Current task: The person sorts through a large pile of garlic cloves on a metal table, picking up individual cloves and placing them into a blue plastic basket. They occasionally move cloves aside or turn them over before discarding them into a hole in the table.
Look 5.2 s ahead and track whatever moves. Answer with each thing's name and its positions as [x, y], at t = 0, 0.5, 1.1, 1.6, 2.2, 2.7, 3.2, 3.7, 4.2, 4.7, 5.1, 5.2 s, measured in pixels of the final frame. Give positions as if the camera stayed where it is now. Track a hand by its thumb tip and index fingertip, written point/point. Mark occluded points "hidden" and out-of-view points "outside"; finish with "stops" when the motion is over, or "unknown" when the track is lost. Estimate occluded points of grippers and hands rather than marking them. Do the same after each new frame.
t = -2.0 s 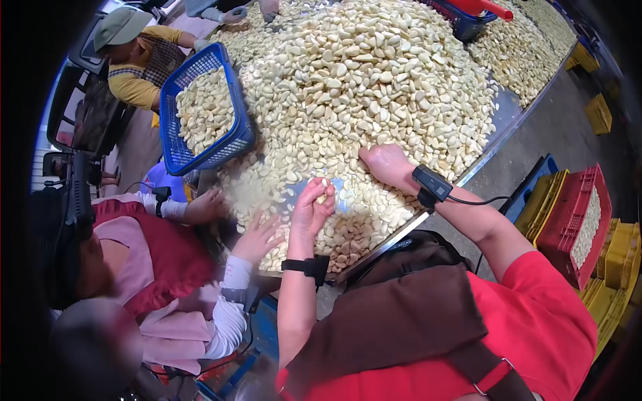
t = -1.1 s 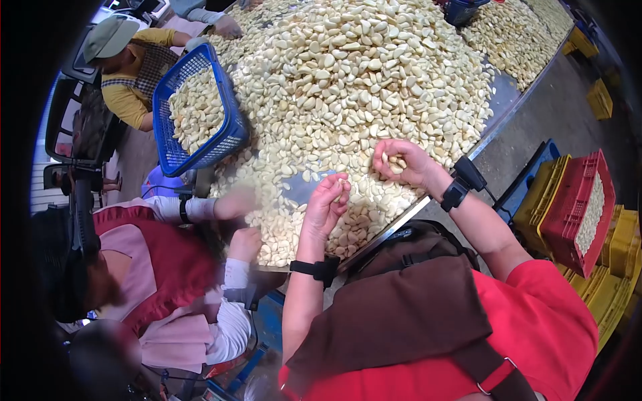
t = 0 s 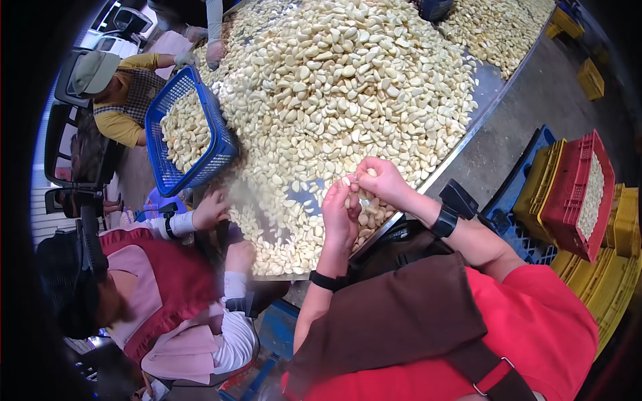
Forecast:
handful of garlic cloves: [371, 172] [458, 191] [468, 136] [471, 102] hidden hidden hidden hidden hidden hidden hidden hidden
left hand: [341, 178]/[351, 176] [360, 169]/[364, 162] [416, 175]/[423, 147] [307, 213]/[306, 209] [306, 220]/[310, 213] [323, 255]/[321, 252] [317, 250]/[318, 244] [322, 231]/[319, 234] [333, 192]/[328, 183] [299, 199]/[291, 199] [290, 199]/[299, 196] [288, 192]/[298, 190]
right hand: [358, 176]/[358, 179] [452, 161]/[442, 172] [414, 152]/[397, 153] [471, 84]/[462, 80] [363, 208]/[357, 211] [347, 174]/[345, 174] [358, 198]/[356, 195] [357, 196]/[354, 193] [338, 183]/[336, 181] [341, 187]/[340, 185] [340, 166]/[342, 165] [330, 171]/[331, 174]

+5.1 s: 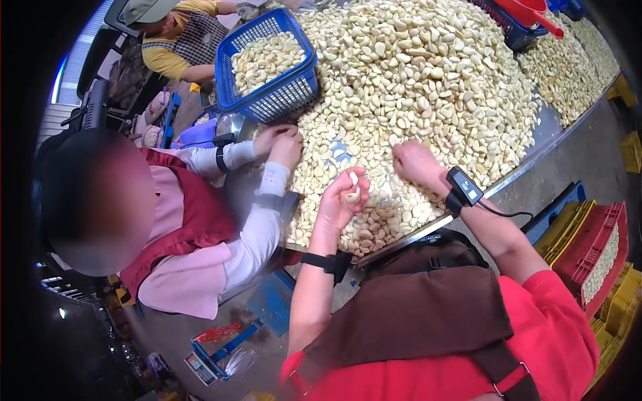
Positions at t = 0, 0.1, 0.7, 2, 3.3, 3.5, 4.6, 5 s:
left hand: [351, 174]/[360, 174] [350, 167]/[360, 168] [335, 185]/[330, 170] [424, 155]/[424, 148] [358, 165]/[358, 161] [388, 148]/[393, 141] [369, 194]/[369, 190] [382, 209]/[383, 202]
right hand: [401, 158]/[404, 158] [393, 159]/[392, 163] [432, 158]/[425, 166] [536, 93]/[531, 99] [470, 141]/[463, 142] [411, 153]/[406, 150] [395, 158]/[392, 154] [419, 154]/[413, 146]

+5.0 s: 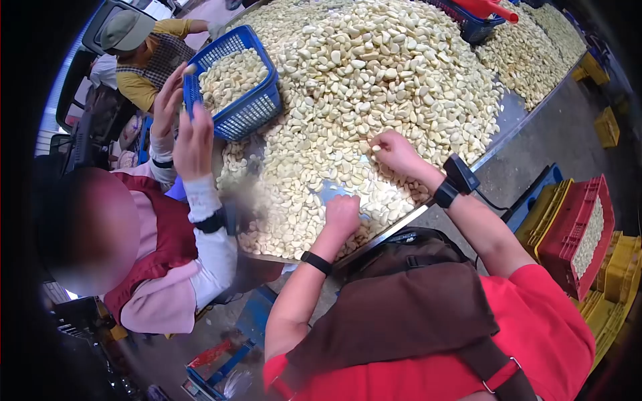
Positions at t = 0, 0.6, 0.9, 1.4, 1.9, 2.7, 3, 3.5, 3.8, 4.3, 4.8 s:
small bunch of garlic cloves: hidden hidden hidden hidden [334, 194] hidden hidden hidden hidden [326, 176] [367, 181]
left hand: [351, 211]/[352, 204] [352, 206]/[349, 199] [348, 203]/[345, 192] [355, 196]/[349, 193] [330, 181]/[336, 181] [328, 179]/[326, 179] [341, 171]/[335, 168] [342, 165]/[340, 165] [343, 172]/[340, 167] [318, 167]/[326, 166] [375, 185]/[370, 177]
right hand: [381, 153]/[375, 146] [398, 188]/[391, 180] [380, 169]/[378, 165] [384, 151]/[379, 147] [388, 161]/[382, 159] [369, 166]/[373, 163] [375, 166]/[373, 162] [349, 149]/[353, 146] [355, 160]/[351, 153] [375, 147]/[373, 141] [371, 171]/[362, 161]

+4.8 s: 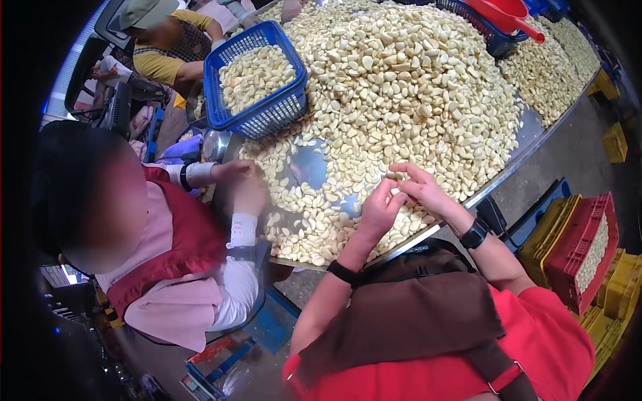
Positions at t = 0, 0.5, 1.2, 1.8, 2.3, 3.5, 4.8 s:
left hand: [402, 196]/[398, 188] [338, 152]/[330, 138] [386, 193]/[387, 195] [455, 234]/[451, 233] [338, 174]/[336, 152] [360, 205]/[354, 201] [371, 178]/[376, 180]
right hand: [401, 182]/[391, 172] [480, 213]/[483, 209] [375, 183]/[382, 180] [444, 181]/[445, 175] [388, 214]/[375, 184] [392, 188]/[393, 187] [392, 168]/[391, 168]

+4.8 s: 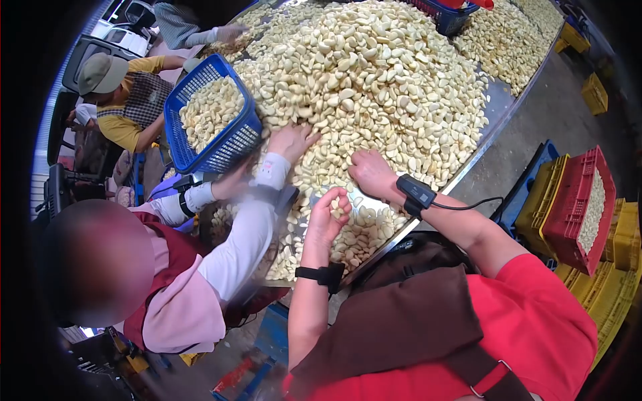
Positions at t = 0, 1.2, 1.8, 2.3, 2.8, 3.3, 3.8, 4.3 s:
left hand: [335, 191]/[340, 192] [309, 192]/[304, 180] [329, 190]/[333, 182] [298, 198]/[291, 182] [351, 200]/[351, 199] [333, 187]/[327, 185] [325, 189]/[328, 185] [352, 187]/[358, 191]
right hand: [356, 175]/[355, 175] [363, 126]/[362, 124] [366, 142]/[363, 143] [386, 187]/[375, 189] [367, 162]/[365, 155] [368, 181]/[369, 179] [365, 167]/[366, 179] [359, 180]/[350, 185]

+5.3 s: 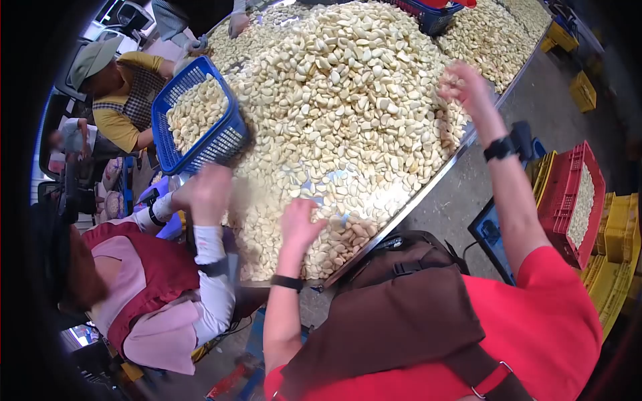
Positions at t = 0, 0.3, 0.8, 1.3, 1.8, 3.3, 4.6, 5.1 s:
handful of garlic cloves: hidden hidden [352, 186] [402, 171] hidden hidden hidden hidden
left hand: [323, 221]/[313, 207] [284, 226]/[275, 216] [307, 215]/[304, 211] [392, 182]/[392, 171] [354, 212]/[350, 203] [281, 221]/[273, 200] [342, 180]/[340, 173] [343, 194]/[351, 189]
right hand: [456, 64]/[446, 67] [357, 181]/[359, 180] [359, 186]/[357, 183] [405, 161]/[394, 162] [412, 168]/[422, 169] [380, 199]/[375, 196] [415, 99]/[408, 111] [344, 202]/[353, 201]

